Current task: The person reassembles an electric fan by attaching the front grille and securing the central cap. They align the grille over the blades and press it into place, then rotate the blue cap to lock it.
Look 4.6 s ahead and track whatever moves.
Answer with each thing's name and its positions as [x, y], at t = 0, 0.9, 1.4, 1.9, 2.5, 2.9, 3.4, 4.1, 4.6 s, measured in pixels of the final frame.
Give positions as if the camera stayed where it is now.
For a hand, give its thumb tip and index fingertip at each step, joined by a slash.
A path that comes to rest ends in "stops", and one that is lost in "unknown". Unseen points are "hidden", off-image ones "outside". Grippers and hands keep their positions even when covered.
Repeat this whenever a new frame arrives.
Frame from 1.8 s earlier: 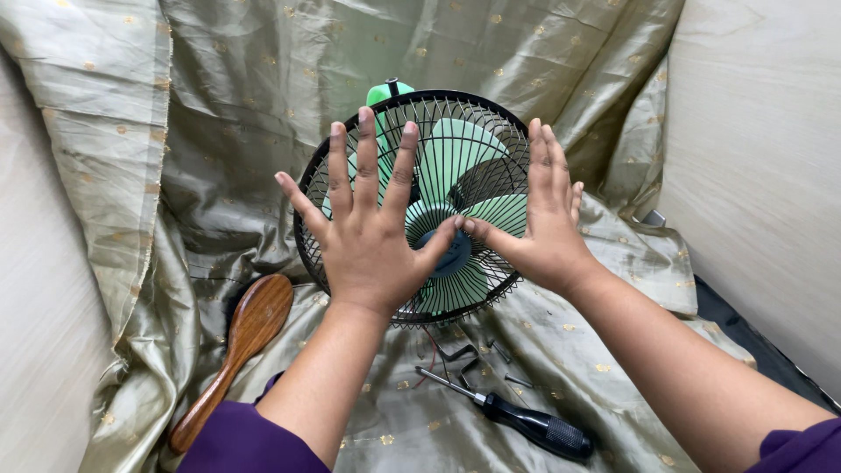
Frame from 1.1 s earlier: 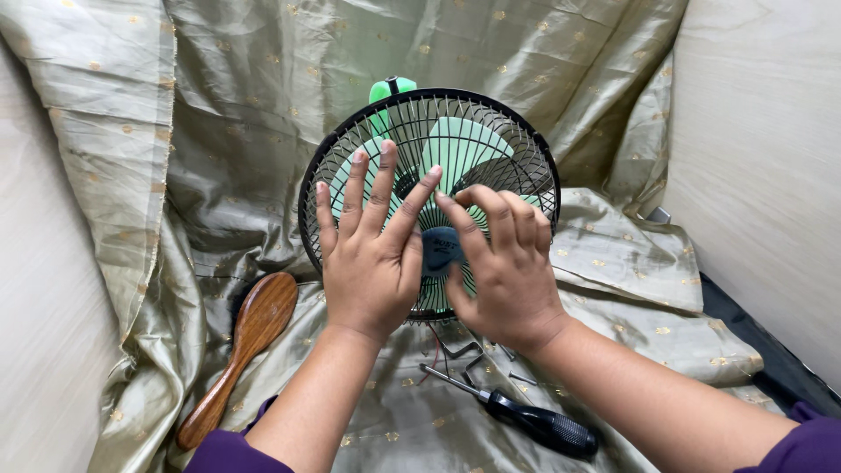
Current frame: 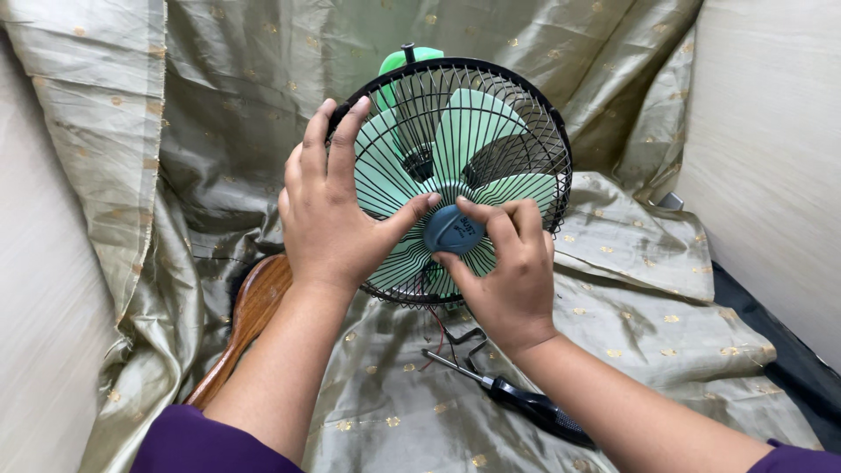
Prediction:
right hand: [442, 254]/[467, 202] [443, 248]/[466, 202] [438, 237]/[480, 208] [448, 242]/[455, 207] [451, 231]/[461, 215] [451, 227]/[471, 227] [445, 243]/[460, 206] [436, 246]/[479, 213] [466, 207]/[496, 215]

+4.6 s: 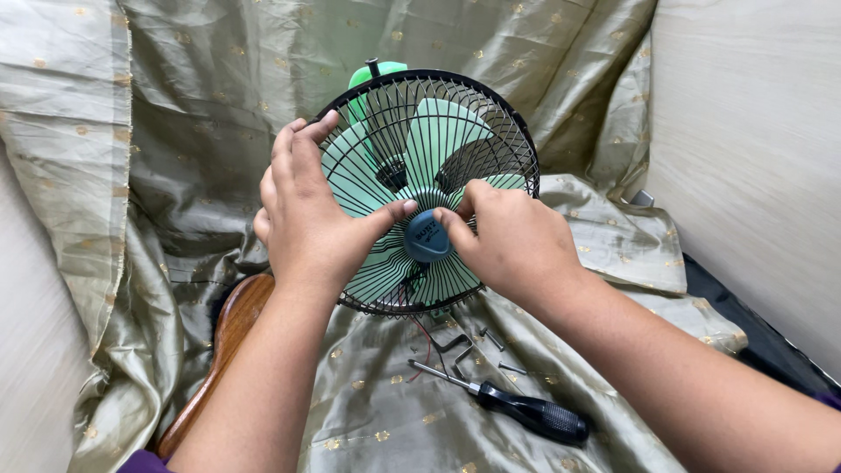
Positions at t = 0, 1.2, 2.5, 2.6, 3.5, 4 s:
right hand: [443, 214]/[472, 220] [432, 257]/[416, 278] [425, 246]/[436, 260] [419, 236]/[417, 262] [426, 262]/[426, 214] [425, 263]/[433, 211]

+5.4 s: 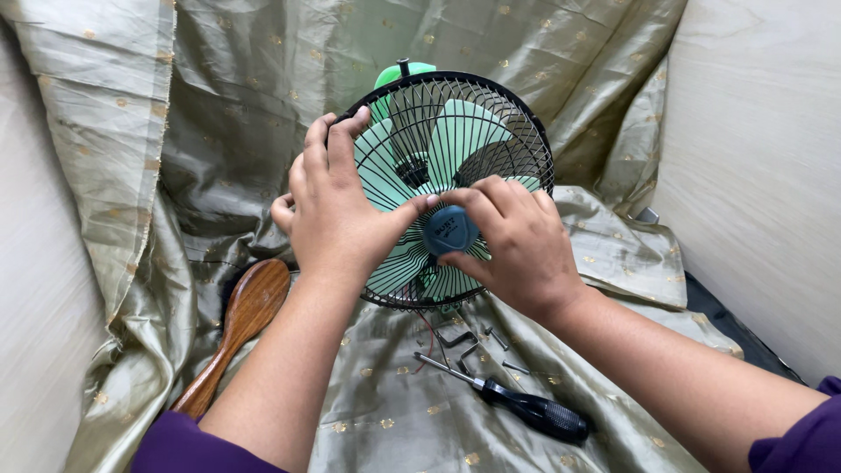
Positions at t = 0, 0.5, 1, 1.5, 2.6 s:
right hand: [445, 258]/[454, 200] [449, 254]/[456, 212] [469, 262]/[461, 216] [459, 266]/[438, 210] [448, 263]/[447, 225]

